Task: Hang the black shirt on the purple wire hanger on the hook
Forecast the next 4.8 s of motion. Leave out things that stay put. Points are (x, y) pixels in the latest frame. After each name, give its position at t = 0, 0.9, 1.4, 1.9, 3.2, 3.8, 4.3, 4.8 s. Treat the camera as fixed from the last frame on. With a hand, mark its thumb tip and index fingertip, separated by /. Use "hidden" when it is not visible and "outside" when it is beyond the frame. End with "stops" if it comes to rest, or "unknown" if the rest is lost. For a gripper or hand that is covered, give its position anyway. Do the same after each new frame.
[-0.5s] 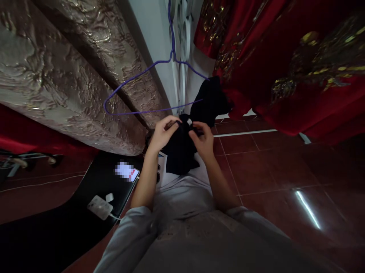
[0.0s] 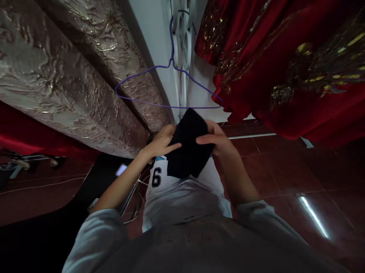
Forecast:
black shirt: (190, 146) (178, 137) (195, 124) (208, 104) (181, 117) (184, 116) (184, 115) (178, 116)
purple wire hanger: (172, 82) (177, 86) (179, 80) (179, 68) (186, 77) (189, 80) stops
right hand: (195, 131)/(191, 130) (206, 114)/(202, 104) unknown

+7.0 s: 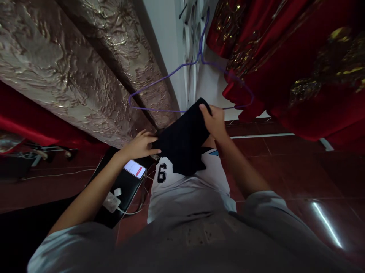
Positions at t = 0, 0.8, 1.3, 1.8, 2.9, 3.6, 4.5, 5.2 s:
black shirt: (184, 141) (194, 132) (210, 123) (205, 116) (204, 106) (183, 142) (192, 107) (196, 112)
purple wire hanger: (195, 80) (205, 80) (201, 73) (197, 69) (209, 45) (167, 110) (188, 64) (192, 75)
left hand: (160, 150)/(157, 146) (168, 89)/(174, 86) (175, 83)/(176, 70) (152, 100)/(150, 89) (150, 112)/(153, 107) (177, 127)/(181, 120) (177, 131)/(181, 115) (185, 135)/(187, 133)
right hand: (199, 106)/(205, 118) (226, 122)/(239, 91) unknown

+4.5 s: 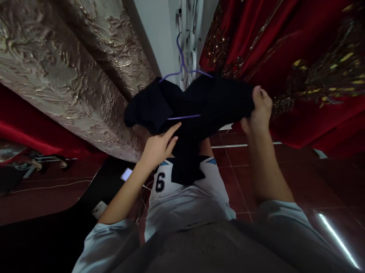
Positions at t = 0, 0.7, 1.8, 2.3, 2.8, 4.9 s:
black shirt: (188, 118) (193, 122) (180, 121) (186, 125) (196, 127) (181, 147)
purple wire hanger: (183, 85) (186, 94) (186, 94) (186, 94) (186, 94) (187, 99)
left hand: (175, 139)/(179, 125) (183, 143)/(185, 142) (179, 144)/(180, 144) (192, 114)/(191, 114) (158, 129)/(162, 134) (157, 106)/(160, 99)
right hand: (259, 83)/(250, 92) (189, 140)/(190, 146) (190, 110)/(187, 124) (192, 115)/(190, 127) (184, 142)/(185, 148) (204, 127)/(201, 126)

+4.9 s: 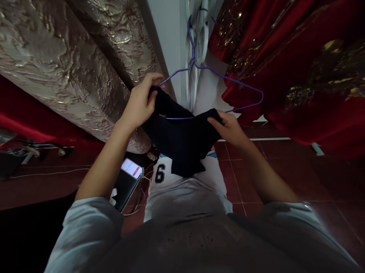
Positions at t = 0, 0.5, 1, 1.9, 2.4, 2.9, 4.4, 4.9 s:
black shirt: (184, 139) (213, 115) (208, 111) (171, 147) (189, 112) (191, 112) (196, 110) (193, 144)
purple wire hanger: (195, 85) (194, 72) (195, 67) (179, 116) (200, 71) (205, 76) stops
left hand: (160, 93)/(163, 84) (160, 75)/(163, 78) (161, 86)/(162, 89) (177, 105)/(184, 103) unknown
right hand: (210, 119)/(207, 117) (274, 75)/(263, 85) unknown

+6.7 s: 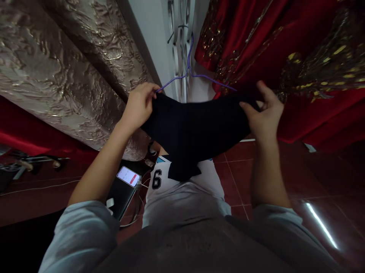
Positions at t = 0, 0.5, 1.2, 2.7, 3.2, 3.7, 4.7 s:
black shirt: (191, 131) (197, 124) (201, 103) (187, 121) (187, 118) stops
purple wire hanger: (188, 86) (186, 81) (209, 44) (181, 91) (186, 88) stops
left hand: (157, 95)/(161, 94) (157, 87)/(160, 80) (169, 99)/(166, 81) (170, 136)/(170, 129) (175, 135)/(176, 135) (187, 149)/(178, 141) (179, 141)/(179, 144)

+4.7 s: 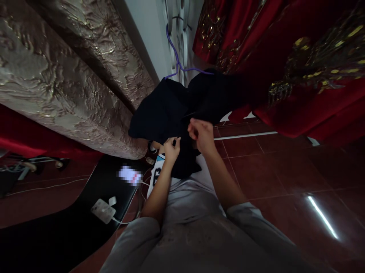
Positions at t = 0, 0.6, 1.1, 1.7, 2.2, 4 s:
black shirt: (182, 114) (176, 117) (189, 120) (187, 147) (178, 145) (193, 115)
purple wire hanger: (180, 77) (180, 77) (180, 77) (180, 77) (180, 77) (171, 75)
left hand: (178, 138)/(178, 141) (179, 100)/(181, 97) (144, 117)/(146, 122) (191, 130)/(194, 132) (158, 140)/(156, 138) (141, 95)/(139, 106)
right hand: (190, 117)/(188, 130) (179, 93)/(176, 112) (176, 128)/(173, 138) (185, 141)/(179, 136) (193, 122)/(185, 114) (248, 70)/(229, 77)

